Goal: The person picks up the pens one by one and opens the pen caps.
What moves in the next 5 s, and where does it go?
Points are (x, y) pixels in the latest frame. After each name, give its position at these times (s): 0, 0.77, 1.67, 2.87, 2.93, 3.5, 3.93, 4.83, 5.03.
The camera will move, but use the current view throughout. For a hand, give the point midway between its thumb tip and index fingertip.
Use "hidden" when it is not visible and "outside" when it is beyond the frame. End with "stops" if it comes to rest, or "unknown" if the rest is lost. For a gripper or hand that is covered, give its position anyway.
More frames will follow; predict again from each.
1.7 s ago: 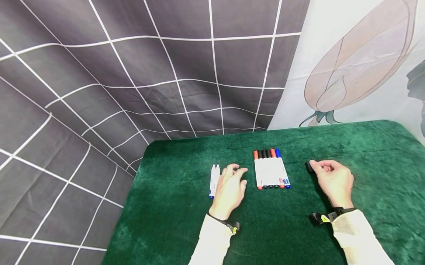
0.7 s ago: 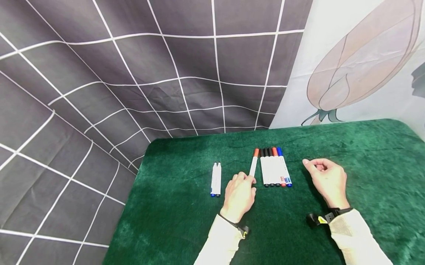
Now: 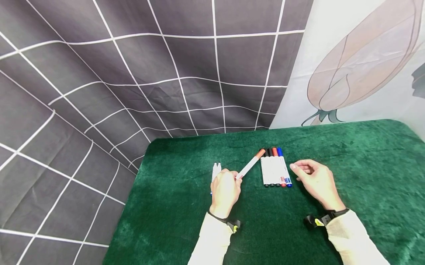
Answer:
white marker with red end: (246, 169) (255, 177) (257, 181) (256, 183) (257, 183) (254, 184) (246, 176) (241, 174) (239, 172)
red marker cap: (260, 153) (277, 174) (268, 181) (266, 182) (267, 182) (265, 181) (286, 167) (282, 167) (283, 166)
left hand: (243, 179) (247, 179) (262, 182) (264, 184) (264, 184) (263, 184) (254, 179) (248, 174) (244, 173)
right hand: (297, 165) (280, 172) (271, 182) (270, 182) (270, 182) (269, 183) (288, 167) (282, 167) (283, 163)

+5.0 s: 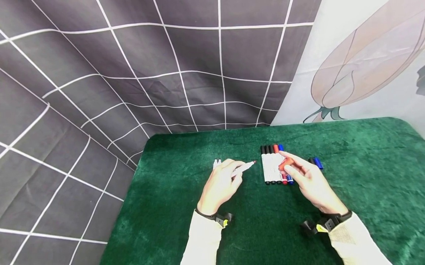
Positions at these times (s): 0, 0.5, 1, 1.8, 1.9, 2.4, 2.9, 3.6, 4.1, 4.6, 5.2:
white marker with red end: (240, 169) (231, 167) (218, 162) (209, 165) (208, 166) (209, 166) (210, 167) (213, 166) (213, 170) (213, 175) (213, 175)
red marker cap: (286, 163) (285, 162) (299, 158) (322, 158) (323, 158) (323, 159) stops
left hand: (246, 170) (237, 166) (221, 162) (211, 169) (211, 169) (212, 171) (212, 171) (212, 169) (234, 166) (260, 175) (272, 187)
right hand: (286, 160) (288, 165) (306, 160) (329, 161) (330, 162) (332, 163) (331, 163) (329, 163) (331, 162) (333, 159) (315, 156)

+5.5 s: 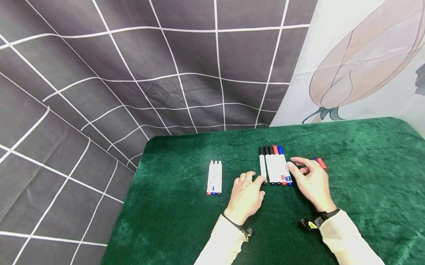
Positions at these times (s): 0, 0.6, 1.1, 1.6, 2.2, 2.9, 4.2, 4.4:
white marker with black end: (263, 168) (259, 167) (250, 173) (244, 170) (252, 177) (260, 178) stops
black marker cap: (261, 151) (259, 151) (258, 156) (260, 160) (274, 177) (266, 179) stops
left hand: (267, 185) (264, 184) (248, 184) (237, 179) (240, 177) (265, 179) (264, 186) (264, 187)
right hand: (295, 162) (292, 163) (291, 164) (287, 167) (275, 174) (271, 178) stops

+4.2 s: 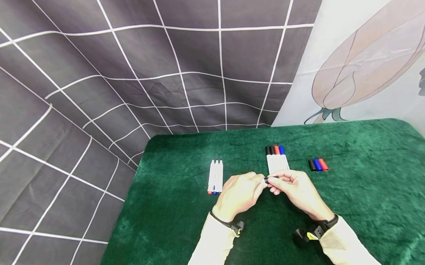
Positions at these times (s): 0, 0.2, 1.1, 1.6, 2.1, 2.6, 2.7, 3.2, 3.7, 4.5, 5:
white marker with black end: (262, 181) (262, 181) (258, 182) (255, 184) (253, 186) (253, 186) (253, 186) (252, 188) (252, 187) stops
left hand: (266, 186) (265, 187) (261, 190) (259, 191) (259, 193) (259, 194) (260, 194) (260, 195) (259, 194) (259, 189) (256, 190)
right hand: (272, 180) (271, 180) (270, 181) (270, 182) (269, 185) (269, 187) (269, 187) (269, 190) (267, 187) stops

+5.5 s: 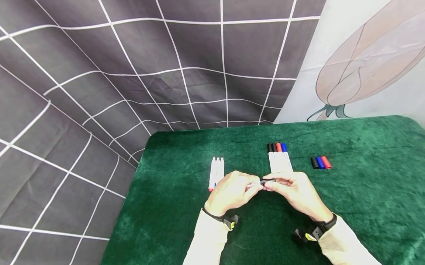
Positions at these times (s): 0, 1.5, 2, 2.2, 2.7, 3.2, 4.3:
white marker with black end: (254, 184) (249, 181) (244, 179) (241, 176) (223, 163) (207, 162) (206, 165)
black marker cap: (266, 181) (264, 178) (269, 174) (273, 170) (284, 161) (299, 157) (332, 156)
left hand: (258, 189) (257, 187) (254, 183) (247, 182) (226, 163) (210, 162) (208, 166)
right hand: (268, 183) (265, 178) (274, 176) (278, 172) (287, 160) (304, 157) (340, 157)

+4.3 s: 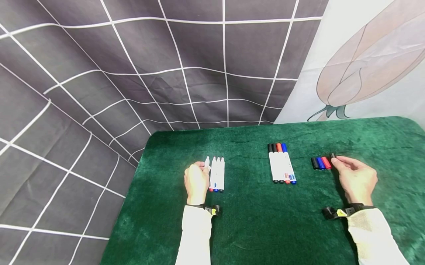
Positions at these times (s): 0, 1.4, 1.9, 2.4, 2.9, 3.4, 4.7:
white marker with black end: (207, 165) (210, 165) (210, 165) (209, 170) (208, 175) stops
white marker with black cap: (272, 163) (272, 163) (272, 163) (272, 163) (272, 163) (271, 163) (262, 161)
left hand: (209, 166) (209, 167) (209, 167) (225, 160) (268, 175) (276, 185) (267, 183)
right hand: (340, 158) (339, 161) (338, 161) (341, 159) (331, 156) (329, 156) (326, 157)

